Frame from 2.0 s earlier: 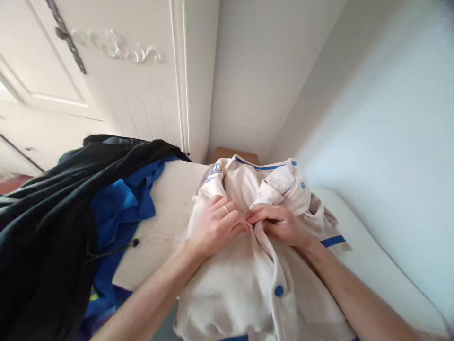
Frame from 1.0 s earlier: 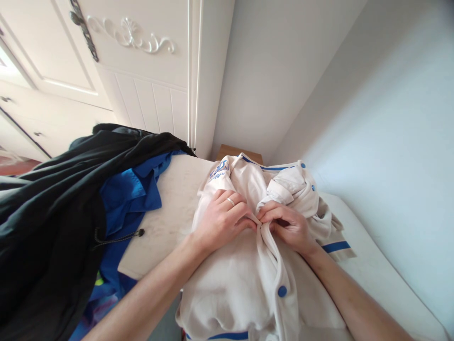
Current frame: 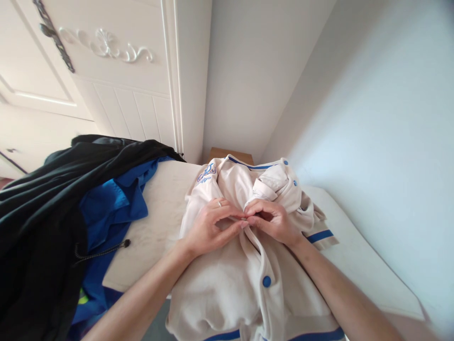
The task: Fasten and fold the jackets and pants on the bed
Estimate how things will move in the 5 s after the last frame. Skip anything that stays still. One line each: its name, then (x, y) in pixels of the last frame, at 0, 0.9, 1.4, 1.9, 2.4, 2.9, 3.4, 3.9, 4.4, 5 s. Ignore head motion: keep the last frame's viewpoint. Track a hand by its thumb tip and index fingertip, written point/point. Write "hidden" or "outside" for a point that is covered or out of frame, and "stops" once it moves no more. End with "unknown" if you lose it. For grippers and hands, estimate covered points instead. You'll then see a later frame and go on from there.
cream jacket with blue snaps and trim: (248, 246) (250, 248) (249, 250) (250, 250) (249, 251) (249, 251) (250, 252) (249, 251) (250, 251) (251, 258)
left hand: (245, 224)/(248, 220) (249, 224)/(252, 228) (253, 235)/(259, 235) (252, 237)/(257, 233) (249, 234)/(252, 238) (246, 227)/(239, 238) (244, 227)/(237, 239) (231, 206)/(233, 209) (223, 206)/(217, 194) (225, 215)/(217, 204)
right hand: (247, 221)/(247, 220) (269, 223)/(255, 236) (255, 232)/(255, 241) (255, 237)/(253, 240) (254, 236)/(249, 241) (250, 231)/(245, 237) (250, 230)/(246, 238) (246, 230)/(244, 234) (246, 235)/(244, 234) (261, 260)/(256, 257)

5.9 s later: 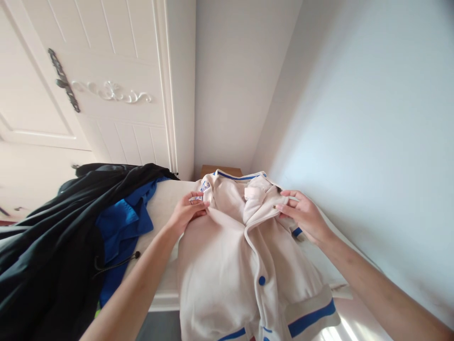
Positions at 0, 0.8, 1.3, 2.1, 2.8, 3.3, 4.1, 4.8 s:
cream jacket with blue snaps and trim: (248, 244) (233, 244) stops
left hand: (210, 203)/(203, 196) (214, 204)/(210, 195) (208, 195)/(206, 197) (222, 209)/(218, 197) (225, 217)/(225, 207) (223, 209)/(220, 201) (221, 210)/(222, 203) (214, 209)/(222, 208)
right hand: (277, 205)/(281, 196) (223, 210)/(220, 194) (234, 205)/(231, 191) (234, 203)/(233, 190) (230, 204)/(229, 198) (230, 205)/(231, 199) stops

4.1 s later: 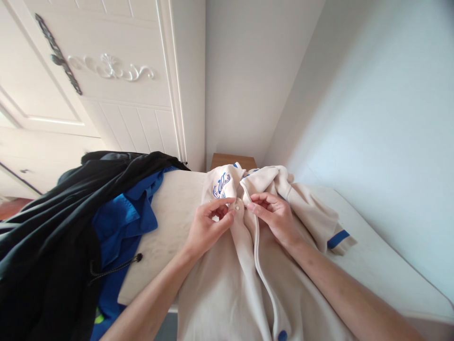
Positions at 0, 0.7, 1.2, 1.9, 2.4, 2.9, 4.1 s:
left hand: (236, 212)/(236, 203) (226, 209)/(237, 209) (225, 211)/(241, 214) (238, 215)/(244, 209) (245, 212)/(244, 212) stops
right hand: (249, 205)/(249, 201) (249, 206)/(249, 200) (250, 206)/(250, 200) (248, 207)/(247, 202) (243, 210)/(243, 206) stops

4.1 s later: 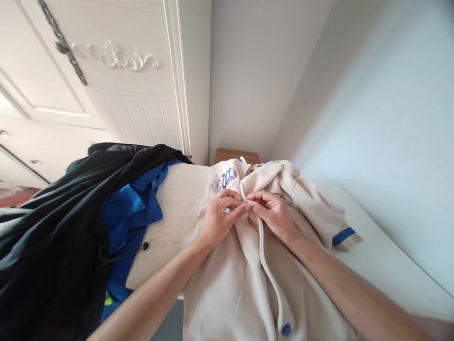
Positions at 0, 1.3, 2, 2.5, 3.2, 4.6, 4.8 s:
left hand: (250, 206)/(250, 207) (227, 187)/(233, 192) (246, 215)/(241, 199) (245, 210)/(240, 202) (234, 210)/(241, 208) (241, 202)/(233, 197) (244, 205)/(237, 196)

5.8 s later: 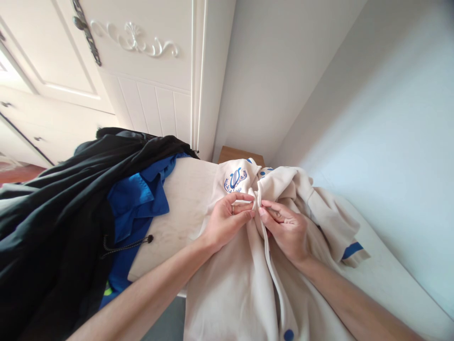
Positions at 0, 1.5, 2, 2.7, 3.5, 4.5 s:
left hand: (261, 211)/(255, 201) (264, 209)/(260, 212) (263, 208)/(261, 212) (260, 208)/(261, 211) (258, 208)/(260, 211) (249, 200)/(255, 209)

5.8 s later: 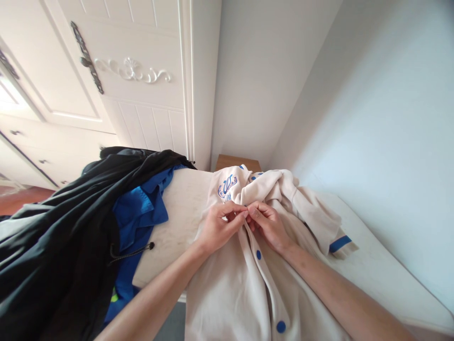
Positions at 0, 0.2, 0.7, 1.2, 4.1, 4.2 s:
cream jacket with blue snaps and trim: (258, 255) (258, 254) (259, 254) (264, 261) (265, 261) (268, 261)
left hand: (247, 213)/(250, 215) (242, 213)/(247, 215) (216, 194)/(217, 195) (221, 206)/(222, 193) (240, 193)/(229, 186) (238, 198)/(231, 187)
right hand: (249, 208)/(249, 220) (249, 208)/(248, 219) (293, 194)/(300, 176) (347, 220)/(338, 215) (330, 202)/(329, 181) (292, 199)/(280, 179)

